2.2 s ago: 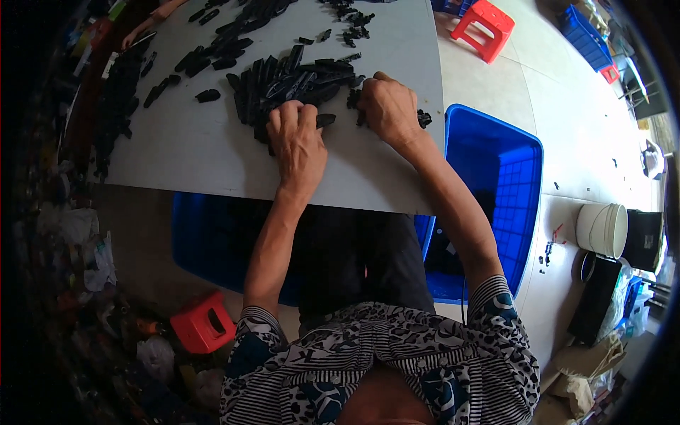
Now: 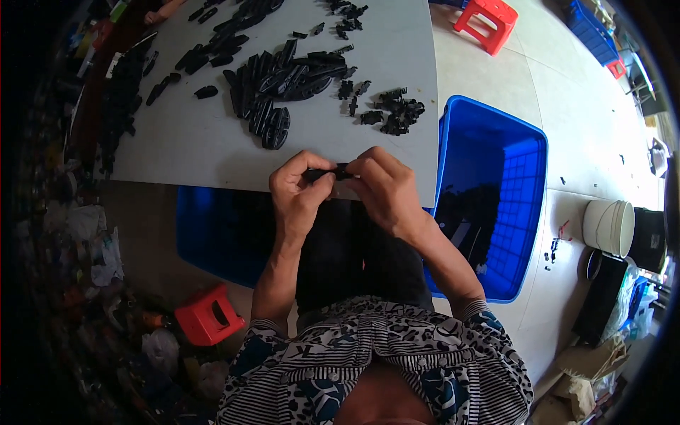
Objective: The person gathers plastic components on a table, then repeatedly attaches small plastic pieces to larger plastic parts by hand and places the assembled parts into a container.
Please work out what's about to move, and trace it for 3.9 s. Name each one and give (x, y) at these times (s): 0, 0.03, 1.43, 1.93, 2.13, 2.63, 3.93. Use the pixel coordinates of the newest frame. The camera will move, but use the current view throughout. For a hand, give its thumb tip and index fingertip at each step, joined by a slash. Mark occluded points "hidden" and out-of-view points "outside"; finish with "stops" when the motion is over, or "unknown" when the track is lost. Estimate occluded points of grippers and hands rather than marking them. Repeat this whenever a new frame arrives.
long black plastic shell: hidden hidden (291, 131) (316, 136) (322, 138) (331, 143) (317, 171)
small black plastic clip: hidden hidden (359, 106) (354, 141) (351, 143) (350, 144) (340, 168)
left hand: (331, 171)/(335, 166) (331, 174)/(334, 170) (294, 141)/(280, 131) (312, 146)/(310, 141) (318, 149)/(315, 144) (328, 158)/(321, 156) (327, 170)/(329, 161)
right hand: (353, 181)/(354, 170) (352, 180)/(354, 168) (365, 114)/(367, 107) (358, 147)/(360, 143) (356, 150)/(358, 149) (356, 151)/(356, 150) (344, 176)/(349, 167)

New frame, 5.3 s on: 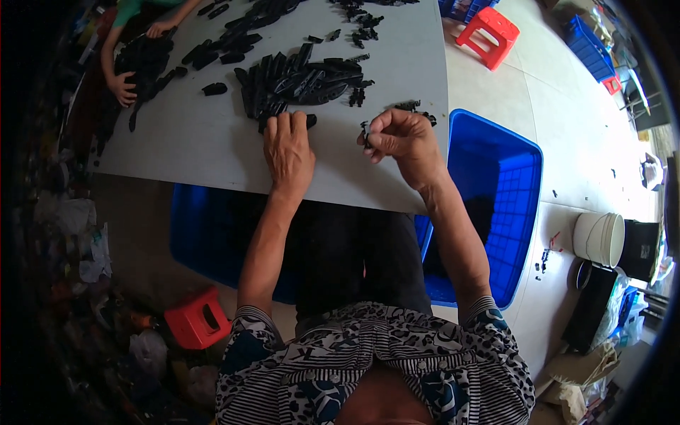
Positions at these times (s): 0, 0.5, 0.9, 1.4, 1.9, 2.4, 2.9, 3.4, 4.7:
long black plastic shell: (306, 121) (316, 142) (334, 159) (333, 165) (359, 173) (347, 174) (341, 181) (332, 197) hidden
small black plastic clip: (365, 135) (376, 154) (384, 156) (383, 161) (368, 169) (364, 177) hidden hidden hidden
left hand: (296, 134)/(300, 124) (316, 143)/(312, 129) (337, 161)/(334, 143) (336, 168)/(333, 152) (355, 172)/(353, 151) (362, 186)/(351, 166) (352, 182)/(353, 174) (328, 195)/(331, 191) (298, 142)/(293, 139)
right hand: (368, 136)/(372, 133) (377, 162)/(376, 141) (382, 167)/(380, 147) (383, 168)/(389, 163) (371, 171)/(374, 168) (369, 173)/(372, 171) (360, 181)/(361, 179) (346, 198)/(350, 191) (388, 145)/(392, 139)

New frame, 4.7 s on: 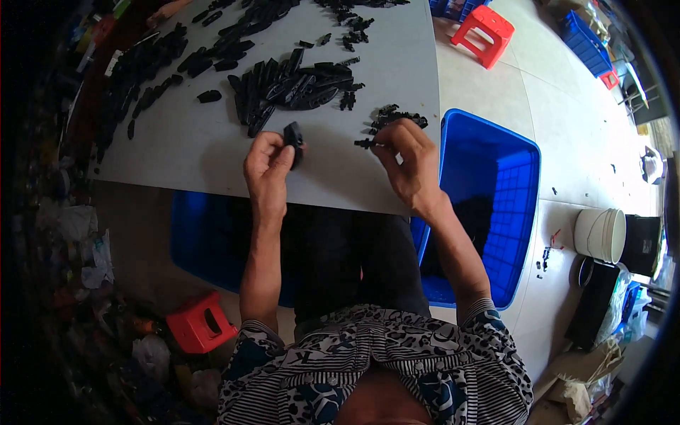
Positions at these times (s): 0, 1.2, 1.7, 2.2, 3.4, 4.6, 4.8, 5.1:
long black plastic shell: (293, 143) (342, 178) (340, 179) (327, 183) hidden hidden hidden hidden
small black plastic clip: (365, 143) (355, 182) (359, 182) (347, 184) hidden hidden hidden hidden
long black plastic shell: (260, 120) (260, 120) (260, 120) (260, 120) (260, 120) (302, 161) (301, 161) (308, 164)
left hand: (291, 148)/(286, 145) (350, 185)/(350, 162) (349, 186)/(350, 173) (336, 184)/(337, 178) (256, 159)/(246, 146) (303, 173)/(301, 154) (303, 174)/(301, 156) (312, 175)/(308, 159)
right hand: (380, 149)/(383, 143) (365, 189)/(369, 184) (369, 191)/(371, 189) (360, 192)/(362, 188) (362, 110)/(359, 106) (349, 164)/(353, 158) (352, 165)/(356, 160) (349, 170)/(352, 165)

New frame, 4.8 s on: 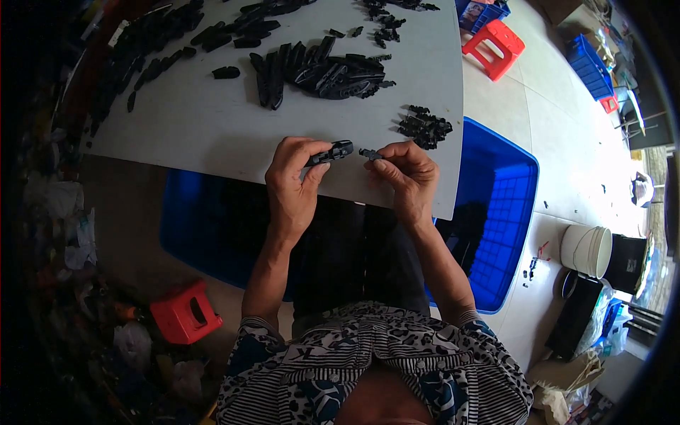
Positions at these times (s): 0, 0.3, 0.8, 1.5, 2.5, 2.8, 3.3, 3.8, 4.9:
long black plastic shell: (330, 152) (337, 156) (348, 175) (339, 171) (323, 217) hidden hidden hidden hidden
small black plastic clip: (370, 154) (365, 160) (353, 169) (357, 173) hidden hidden hidden hidden hidden
long black plastic shell: hidden hidden hidden hidden hidden hidden hidden (344, 124) (347, 160)
small black plastic clip: hidden hidden hidden hidden (394, 85) (394, 85) (400, 85) (388, 120) (372, 166)
left hand: (324, 165)/(326, 146) (334, 167)/(332, 150) (355, 180)/(351, 159) (347, 171)/(349, 165) (307, 210)/(313, 208) (279, 185)/(278, 172) (347, 104)/(340, 96) (342, 129)/(340, 116) (358, 161)/(361, 158)
right hand: (376, 161)/(381, 156) (373, 166)/(376, 161) (362, 174)/(365, 166) (367, 181)/(371, 174) (351, 197)/(350, 184) (412, 89)/(407, 80) (407, 89)/(407, 88) (399, 130)/(399, 125) (376, 178)/(380, 165)

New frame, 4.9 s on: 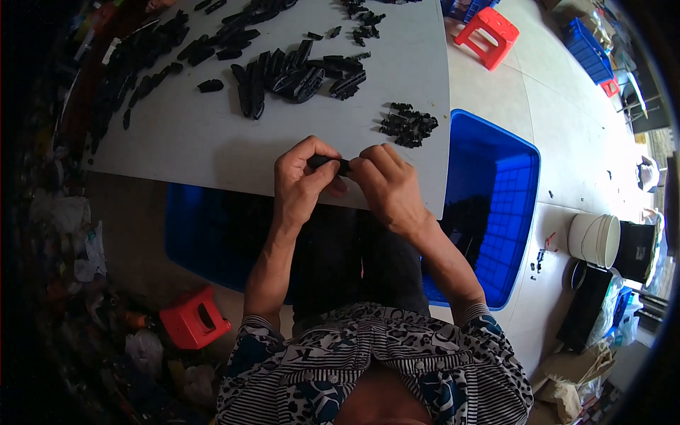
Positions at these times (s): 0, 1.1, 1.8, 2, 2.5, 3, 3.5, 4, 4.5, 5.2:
long black plastic shell: hidden hidden (330, 109) (324, 125) (332, 143) (339, 153) (337, 156) (333, 164) (319, 175) (284, 189)
small black plastic clip: hidden hidden (379, 141) (387, 148) (383, 153) (363, 158) (357, 160) (354, 162) (337, 174) (299, 189)
left hand: (335, 162)/(338, 160) (319, 99)/(317, 85) (324, 114)/(328, 100) (327, 132)/(327, 116) (338, 149)/(342, 135) (348, 162)/(350, 145) (348, 165)/(348, 149) (336, 161)/(339, 159) (322, 170)/(324, 167) (285, 187)/(287, 183)
right hand: (355, 178)/(357, 165) (350, 124)/(345, 116) (398, 146)/(395, 142) (399, 158)/(398, 155) (388, 161)/(387, 154) (369, 159)/(373, 157) (363, 164)/(367, 160) (353, 170)/(360, 159) (345, 165)/(339, 163) (342, 158)/(326, 163)

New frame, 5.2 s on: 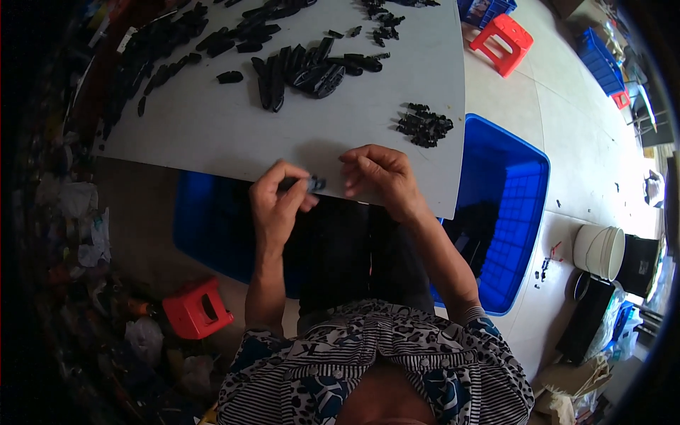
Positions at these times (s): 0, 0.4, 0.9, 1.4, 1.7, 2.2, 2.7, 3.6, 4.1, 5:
long black plastic shell: (330, 81) (330, 81) (344, 95) (341, 131) (344, 139) (355, 151) (357, 162) (336, 175) hidden hidden
small black plastic clip: hidden hidden hidden hidden (379, 148) (372, 157) (367, 160) hidden hidden hidden
small black plastic clip: hidden hidden hidden hidden hidden hidden hidden (422, 142) (422, 142) (410, 159)
left hand: (304, 181)/(306, 178) (292, 136)/(288, 123) (335, 102)/(332, 96) (346, 133)/(335, 109) (348, 141)/(342, 119) (358, 156)/(356, 129) (355, 138)/(364, 144) (346, 174)/(343, 173) (274, 190)/(276, 187) (356, 139)/(352, 121)
right hand: (362, 157)/(345, 160) (409, 142)/(410, 131) (418, 138)/(419, 128) (398, 147)/(397, 139) (384, 157)/(388, 149) (378, 162)/(380, 157) (374, 165)/(377, 160) (355, 182)/(361, 175) (432, 149)/(433, 141) (417, 163)/(415, 155)

